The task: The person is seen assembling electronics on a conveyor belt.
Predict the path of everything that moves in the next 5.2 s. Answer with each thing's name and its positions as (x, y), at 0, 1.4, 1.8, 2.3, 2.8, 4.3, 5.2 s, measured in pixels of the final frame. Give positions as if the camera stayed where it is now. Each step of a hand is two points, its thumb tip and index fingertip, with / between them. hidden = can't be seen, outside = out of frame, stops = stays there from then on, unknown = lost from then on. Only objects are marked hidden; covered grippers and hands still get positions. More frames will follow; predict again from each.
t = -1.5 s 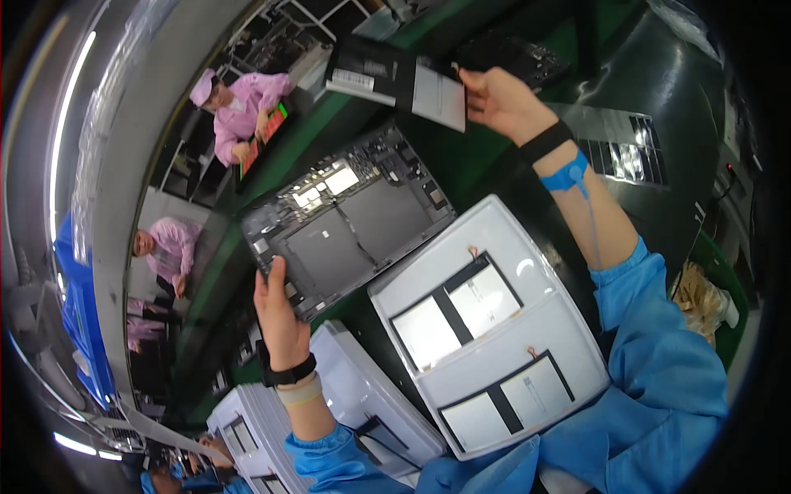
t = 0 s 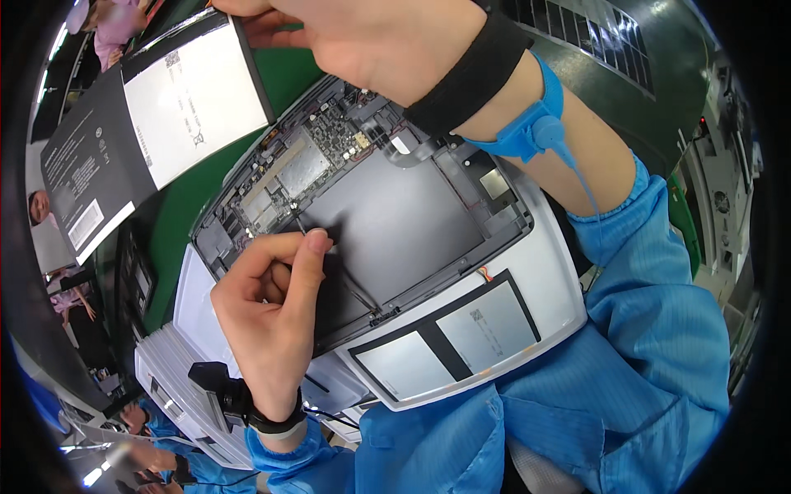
black and silver battery pack: (148, 130) (168, 130) (169, 130) (162, 132) (134, 98) (671, 223) (540, 16)
open tablet chassis: (365, 222) (361, 220) (361, 213) (354, 211) (345, 227) (662, 17) (688, 30)
left hand: (315, 238)/(313, 249) (310, 257)/(308, 283) (317, 262)/(311, 285) (312, 265)/(306, 285) (234, 297)/(235, 299) outside outside
right hand: outside/(208, 18) (227, 11)/(248, 29) (229, 15)/(247, 31) (223, 14)/(227, 29) outside (663, 260)/(664, 249) (614, 58)/(611, 52)

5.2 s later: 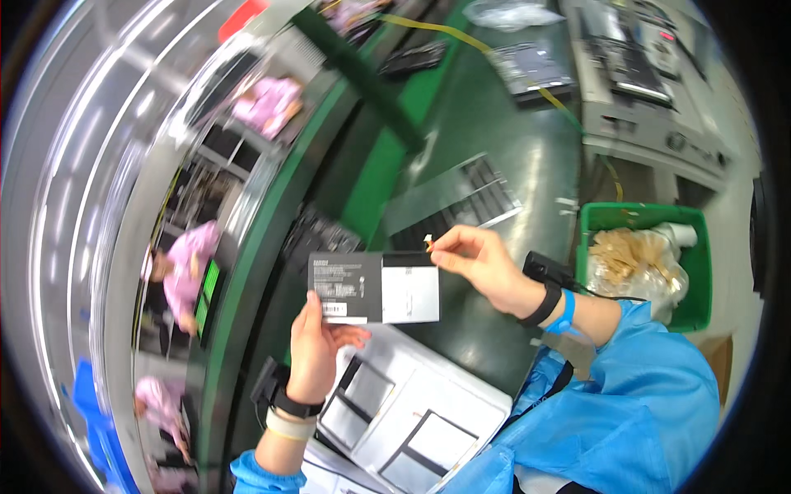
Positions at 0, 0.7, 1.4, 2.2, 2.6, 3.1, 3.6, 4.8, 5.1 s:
black and silver battery pack: (373, 288) (377, 253) (382, 258) (379, 284) (379, 285) (380, 286) (384, 283) (299, 341) (299, 346)
open tablet chassis: (321, 237) (321, 258) (309, 292) (303, 316) (299, 326) (292, 322) (314, 318) (301, 340) (303, 343)
left hand: (310, 293)/(348, 299) (347, 299)/(314, 297) (278, 327)/(278, 319) (278, 311)/(269, 312) (274, 340)/(276, 343) (290, 335)/(316, 344) (287, 345)/(275, 351) (305, 381)/(262, 350) (308, 379)/(272, 347)
right hand: (433, 257)/(433, 251) (421, 222)/(419, 221) (421, 227)/(420, 227) (413, 246)/(412, 244) (412, 246)/(410, 243) (411, 248)/(410, 245) (410, 240)/(410, 238) (295, 304)/(297, 301) (303, 319)/(298, 310)

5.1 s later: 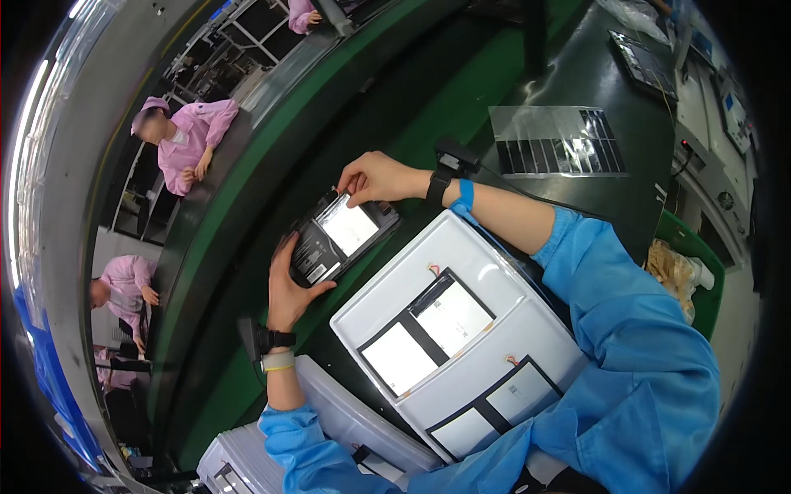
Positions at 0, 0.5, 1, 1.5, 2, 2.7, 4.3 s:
black and silver battery pack: (334, 238) (337, 239) (325, 251) (324, 249) hidden hidden (295, 293)
open tablet chassis: (643, 64) (643, 64) (643, 64) (643, 64) (635, 64) (624, 30) (624, 30)
open tablet chassis: (342, 236) (335, 235) (323, 246) (328, 239) (334, 226) hidden (293, 286)
left hand: (332, 284)/(296, 232) (328, 287)/(300, 242) (336, 278)/(311, 245) (337, 268)/(309, 235) (345, 264)/(315, 228) unknown
right hand: (352, 204)/(346, 191) (377, 245)/(341, 201) (349, 264)/(332, 226) (407, 122)/(398, 114) (644, 98)/(643, 100) (628, 63)/(633, 46) (669, 40)/(654, 20)

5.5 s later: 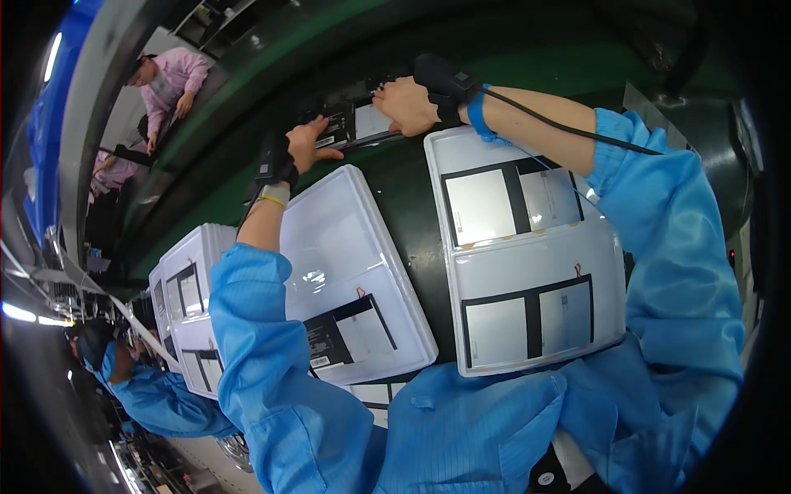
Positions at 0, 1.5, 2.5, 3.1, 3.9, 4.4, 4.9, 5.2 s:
open tablet chassis: (352, 123) (318, 153) stops
black and silver battery pack: (346, 335) (483, 86) (472, 83) (430, 75) (419, 75) (387, 63) (389, 63) (416, 71)
left hand: (345, 156)/(333, 116) (510, 75)/(505, 62) (495, 64)/(486, 58) (459, 51)/(465, 32) (451, 53)/(463, 28) (401, 45)/(429, 40) (408, 46)/(428, 41) (400, 47)/(457, 42)
right hand: (400, 129)/(386, 103) (559, 50)/(566, 45) (543, 60)/(544, 63) (529, 75)/(534, 79) (516, 74)/(518, 69) (501, 118)/(487, 102) (500, 120)/(499, 117) (549, 71)/(559, 76)

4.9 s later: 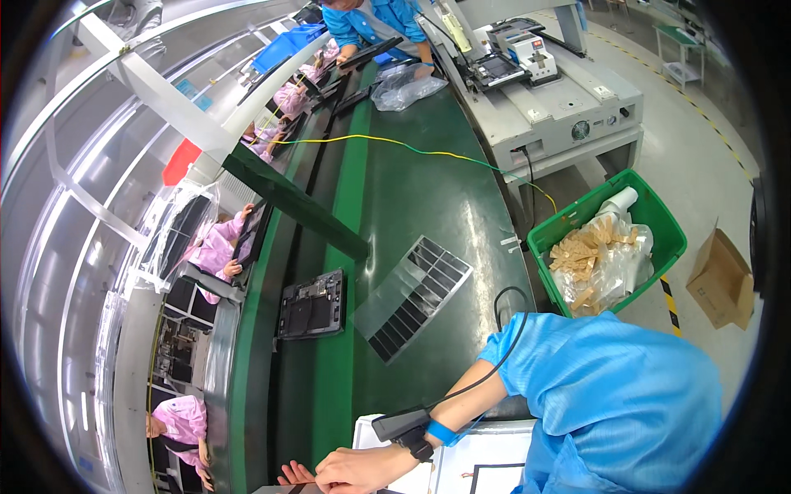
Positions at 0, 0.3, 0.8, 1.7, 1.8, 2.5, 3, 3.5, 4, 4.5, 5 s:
black and silver battery pack: (287, 489) (299, 486) (309, 476) (370, 444) (374, 435) (376, 401) (375, 405) (372, 402) (346, 368) (314, 399) (319, 417)
open tablet chassis: (311, 306) (311, 306) (311, 306) (311, 306) (311, 306) (308, 341) (310, 356) (317, 387) (309, 398) (318, 410) (318, 418)
left hand: outside/(279, 469) outside/(284, 469) (274, 485)/(296, 433) (393, 447)/(329, 415) (383, 434)/(344, 404) (282, 351)/(271, 352) (293, 376)/(277, 384) (312, 404)/(300, 417) (326, 396)/(324, 402) (305, 423)/(296, 421) (337, 448)/(289, 424)
right hand: outside/(337, 491) (312, 451)/(319, 439) (592, 186)/(591, 181) (355, 405)/(351, 397) (362, 394)/(360, 388) (371, 359)/(372, 355) (368, 364)/(371, 359) (376, 355)/(374, 351) (360, 310)/(356, 309) (299, 359)/(295, 357) (311, 384)/(309, 379)

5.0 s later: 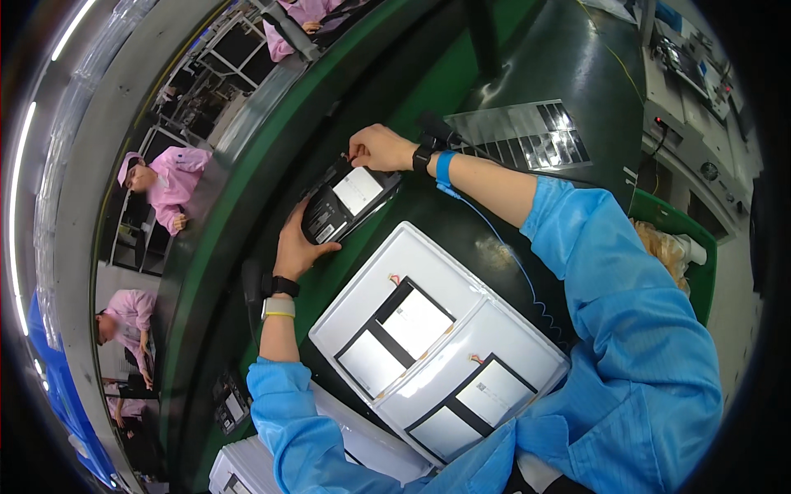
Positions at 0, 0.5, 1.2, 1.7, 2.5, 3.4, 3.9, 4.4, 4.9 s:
black and silver battery pack: (344, 203) (343, 210) (337, 219) (326, 222) hidden (269, 273) stops
open tablet chassis: (347, 201) (340, 206) (332, 210) (322, 221) hidden (268, 275) stops
clear sheet of black tape strips: (519, 137) (519, 137) (519, 137) (519, 137) (487, 152) (423, 187) (417, 203) (472, 137) (488, 183)
black tape strip: hidden hidden hidden hidden hidden hidden hidden (400, 345) (457, 359)
left hand: (338, 247)/(305, 196) (337, 254)/(310, 207) (349, 238)/(320, 208) (326, 257)/(298, 229) (406, 178)/(386, 162) (425, 238)/(402, 202) (416, 222)/(405, 210) (411, 361)/(333, 284) (440, 396)/(410, 359)
right hand: (356, 163)/(356, 157) (379, 211)/(355, 166) (357, 238)/(332, 203) (360, 216)/(343, 187) (479, 141)/(488, 127) (435, 201)/(411, 180) (434, 216)/(420, 211) (541, 159)/(541, 136) (473, 358)/(474, 345)

